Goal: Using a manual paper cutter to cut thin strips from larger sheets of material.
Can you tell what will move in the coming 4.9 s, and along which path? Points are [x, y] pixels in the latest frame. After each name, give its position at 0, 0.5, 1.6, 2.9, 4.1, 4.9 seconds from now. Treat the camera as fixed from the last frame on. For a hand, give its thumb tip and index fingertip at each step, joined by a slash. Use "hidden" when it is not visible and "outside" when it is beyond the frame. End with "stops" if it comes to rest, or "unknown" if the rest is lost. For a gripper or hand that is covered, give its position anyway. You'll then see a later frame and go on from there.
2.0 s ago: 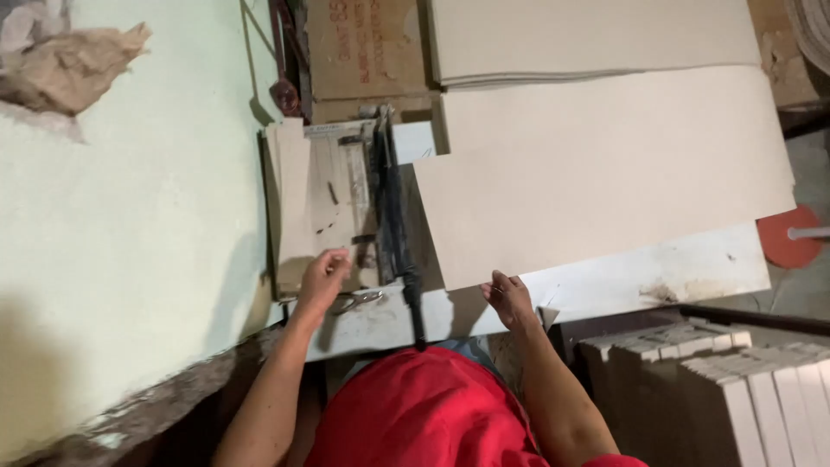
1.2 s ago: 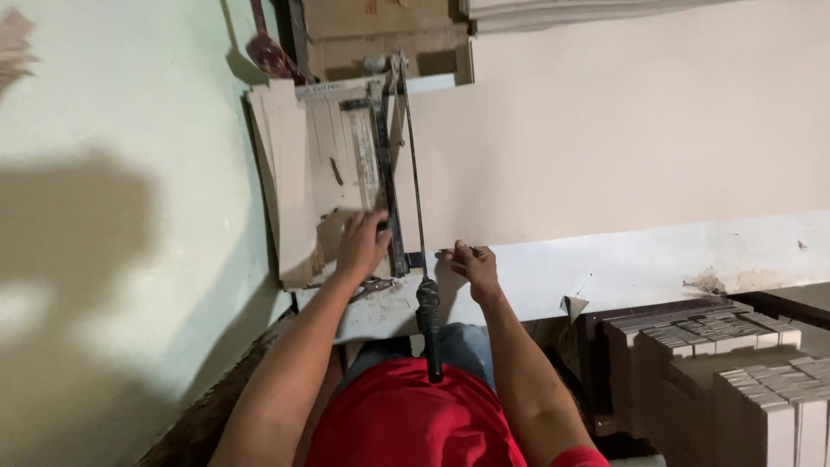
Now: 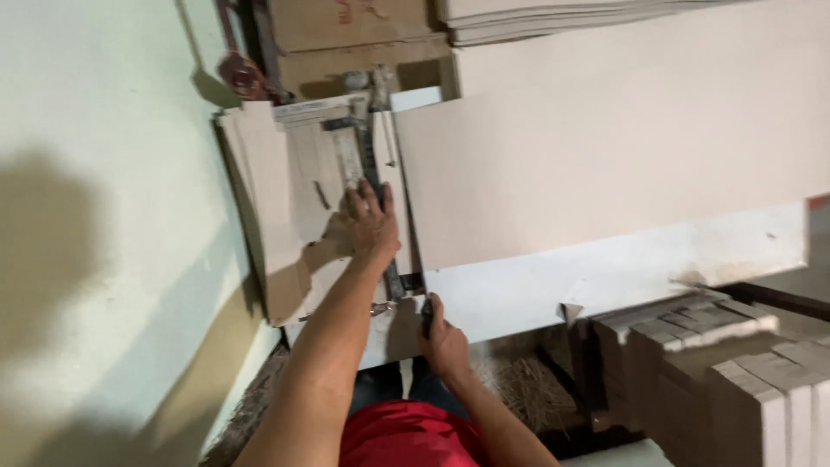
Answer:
large beige cardboard sheet: [622, 156] [622, 156] [632, 181] [600, 169] [608, 166] [608, 166]
paper cutter blade arm with black handle: [409, 214] [418, 251] [418, 250] [418, 250] [411, 220] [416, 253]
thin beige cardboard strip: [393, 192] [393, 192] [379, 251] [328, 218] stops
left hand: [396, 246]/[385, 186] [413, 232]/[401, 193] [380, 335]/[380, 338] [289, 198]/[230, 172] [394, 254]/[388, 190] [406, 245]/[403, 218]
right hand: [420, 331]/[433, 295] [411, 351]/[445, 299] [501, 277]/[501, 282] [484, 262]/[484, 265] [419, 341]/[432, 306] [439, 317]/[437, 306]

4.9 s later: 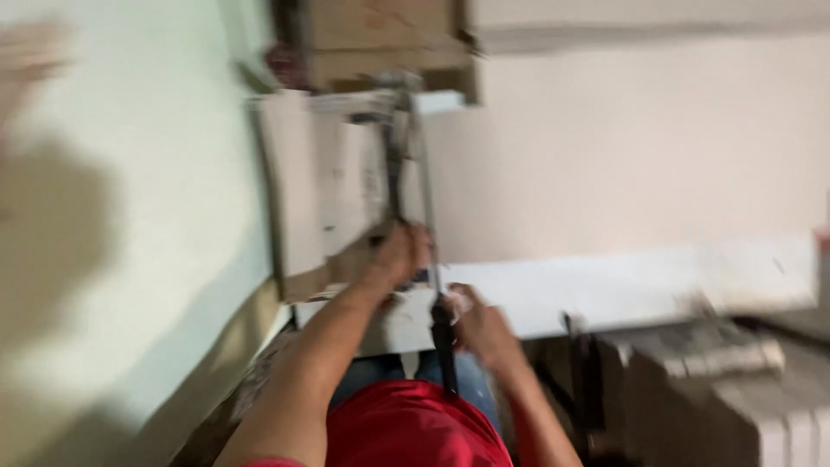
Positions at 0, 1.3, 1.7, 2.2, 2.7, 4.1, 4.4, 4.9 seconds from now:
large beige cardboard sheet: [625, 175] [625, 175] [641, 182] [636, 220] [609, 191] [608, 185] [618, 185] [590, 184]
thin beige cardboard strip: [412, 208] [405, 226] [350, 201] [350, 198] [350, 198] [350, 198] hidden hidden
thin beige cardboard strip: hidden hidden hidden hidden hidden [407, 194] [347, 194] [343, 197]
left hand: [421, 233]/[421, 208] [393, 305]/[400, 301] [349, 294]/[349, 297] [391, 239]/[393, 223] [403, 242]/[401, 204] [417, 267]/[404, 274] [355, 274]/[353, 271] [412, 247]/[406, 190]
right hand: [449, 300]/[447, 291] [465, 237]/[459, 240] [530, 249]/[528, 259] [526, 291]/[525, 300] [494, 267]/[483, 277] [453, 302]/[450, 292] [517, 252]/[515, 262] [487, 259]/[482, 271]

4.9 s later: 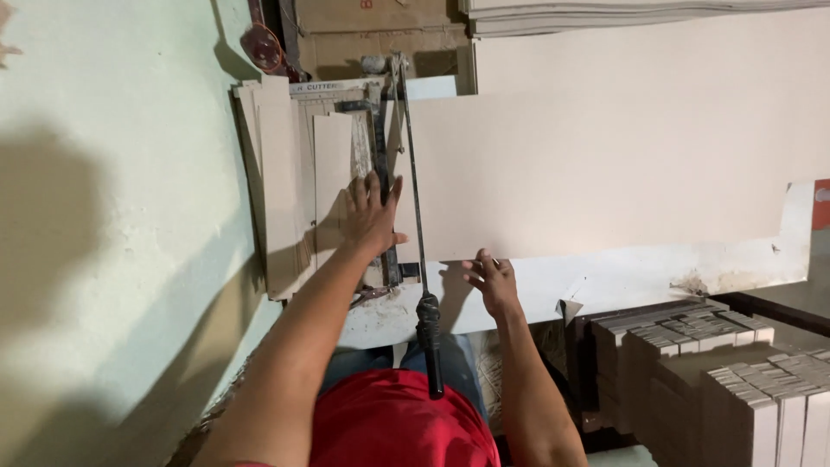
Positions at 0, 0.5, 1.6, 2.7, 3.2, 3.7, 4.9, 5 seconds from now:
large beige cardboard sheet: [587, 171] [584, 171] [600, 187] [584, 170] [595, 174] [573, 177] [585, 177] [587, 176]
paper cutter blade arm with black handle: [419, 227] [416, 213] [421, 232] [415, 208] [421, 231] stops
thin beige cardboard strip: hidden hidden hidden [401, 178] [341, 185] [338, 189] [338, 189] hidden
thin beige cardboard strip: hidden hidden hidden hidden hidden hidden [393, 199] [358, 190]
left hand: [406, 238]/[398, 180] [400, 241]/[393, 188] [358, 239]/[361, 231] [402, 235]/[397, 189] [369, 262]/[363, 268] [410, 239]/[397, 186] [405, 268]/[406, 265] [385, 280]/[379, 284]
right hand: [482, 249]/[478, 260] [404, 334]/[431, 291] [511, 265]/[511, 274] [410, 335]/[439, 290] [514, 246]/[524, 258] [484, 252]/[477, 263] [491, 260]/[506, 261] [509, 244]/[528, 257]

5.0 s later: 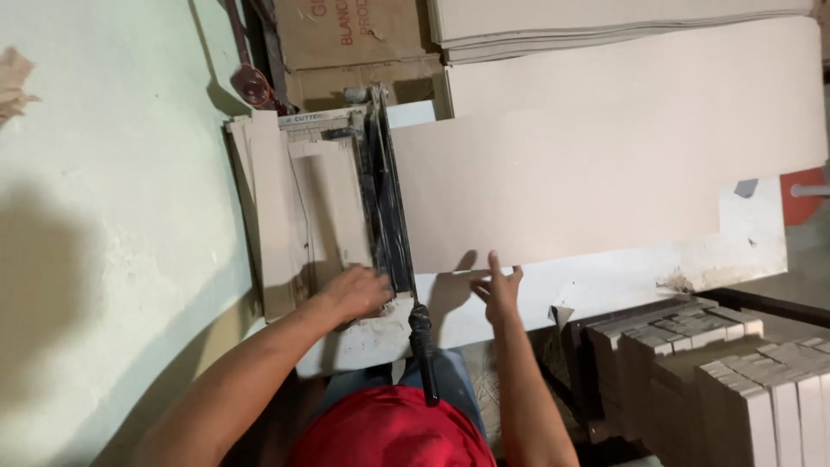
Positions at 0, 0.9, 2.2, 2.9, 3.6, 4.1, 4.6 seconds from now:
large beige cardboard sheet: [555, 184] [531, 185] [544, 184] [534, 200] [536, 187] stops
paper cutter blade arm with black handle: [407, 246] [407, 246] [406, 238] [407, 247] [402, 227] [402, 218] [407, 246]
thin beige cardboard strip: [345, 211] [324, 211] [324, 211] hidden hidden hidden hidden
thin beige cardboard strip: hidden hidden hidden hidden hidden [389, 202] [351, 212]
left hand: [376, 296]/[370, 300] [393, 255]/[383, 203] [396, 256]/[400, 230] [351, 261]/[355, 246] [384, 265]/[381, 204] [390, 263]/[381, 207] [387, 297]/[382, 293]
right hand: [491, 253]/[511, 265] [470, 260]/[465, 273] [398, 337]/[426, 299] [481, 275]/[484, 285] [401, 339]/[420, 299] [417, 332]/[423, 297] [487, 267]/[501, 273]

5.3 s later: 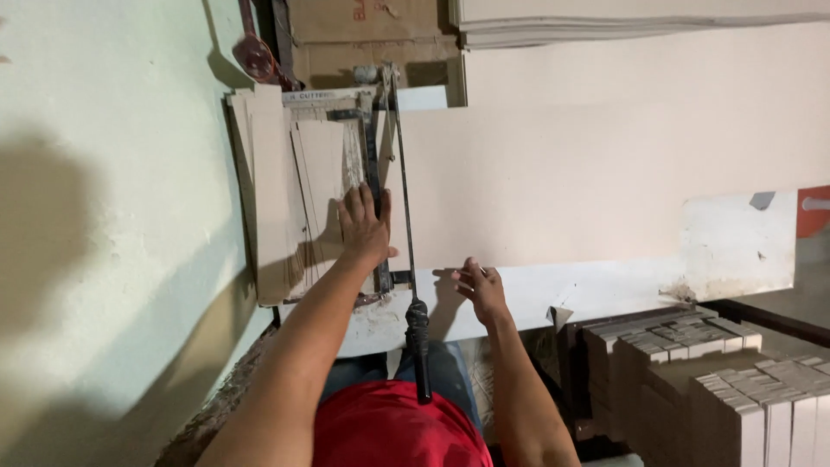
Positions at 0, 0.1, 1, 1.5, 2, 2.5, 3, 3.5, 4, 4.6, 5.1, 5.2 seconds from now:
large beige cardboard sheet: [532, 184] [539, 185] [539, 185] [534, 201] [530, 188] [530, 188] [530, 188] [533, 210] [517, 188] [517, 188] [519, 188] [522, 194]
paper cutter blade arm with black handle: [410, 235] [410, 235] [410, 235] [410, 235] [410, 235] [404, 210] [411, 242] [411, 241] [411, 241] [408, 212] [409, 240] [409, 240]
thin beige cardboard strip: hidden hidden [392, 195] [327, 196] [327, 196] [327, 196] [327, 196] hidden hidden hidden hidden hidden
thin beige cardboard strip: hidden hidden hidden hidden hidden [395, 193] [398, 196] [323, 196] [323, 196] [323, 196] hidden hidden
thin beige cardboard strip: hidden hidden hidden hidden hidden hidden hidden hidden hidden [396, 189] [375, 222] [339, 216]
left hand: [401, 253]/[383, 197] [395, 251]/[384, 195] [408, 277]/[400, 275] [355, 249]/[360, 231] [393, 254]/[377, 200] [396, 253]/[386, 192] [395, 266]/[404, 250] [345, 268]/[351, 262] [393, 251]/[385, 196] [393, 253]/[387, 191] [387, 303]/[378, 308] [366, 295]/[353, 303]
right hand: [469, 257]/[465, 270] [460, 259]/[456, 274] [462, 289]/[451, 288] [495, 272]/[496, 283] [431, 297]/[442, 275] [407, 325]/[424, 294] [421, 316]/[434, 296] [505, 274]/[506, 288] [461, 267]/[457, 280] [407, 335]/[425, 295] [516, 272]/[512, 278] [525, 256]/[528, 264]

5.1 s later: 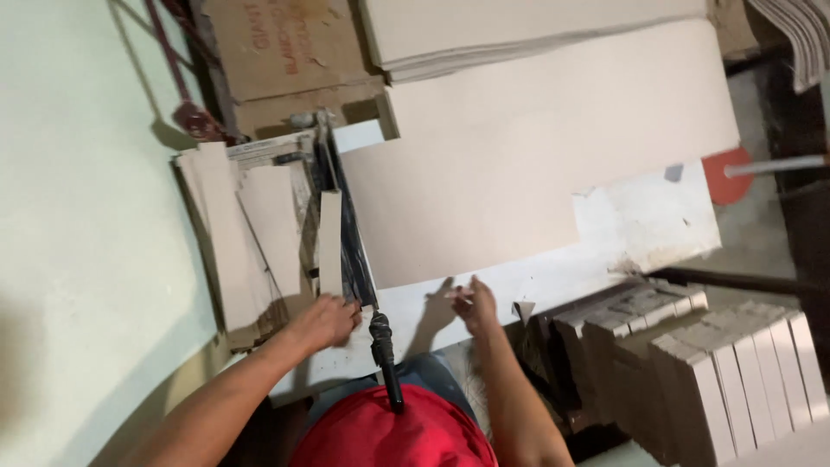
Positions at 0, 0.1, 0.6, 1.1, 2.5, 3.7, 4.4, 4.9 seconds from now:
large beige cardboard sheet: [460, 198] [465, 203] [613, 245] [535, 204] [442, 195] [453, 191] [444, 198] [435, 189]
paper cutter blade arm with black handle: [364, 262] [364, 262] [364, 262] [364, 262] [364, 262] [364, 262] [364, 262] [358, 244]
thin beige cardboard strip: [331, 246] [297, 247] [274, 233] [278, 225] [278, 225] [278, 225] hidden hidden
thin beige cardboard strip: hidden hidden hidden hidden hidden [343, 227] [281, 227] [281, 227]
left hand: [354, 321]/[346, 327] [334, 317]/[323, 328] [310, 237]/[263, 216] [314, 252]/[274, 225] [349, 263]/[335, 218] [372, 283]/[369, 296] [343, 263]/[335, 223] [352, 272]/[337, 213]
right hand: [472, 275]/[471, 282] [478, 258]/[483, 266] [698, 317]/[687, 323] [590, 141]/[600, 115] [410, 267]/[410, 279] [408, 289]/[411, 290] [425, 267]/[425, 277] [350, 350]/[383, 297]

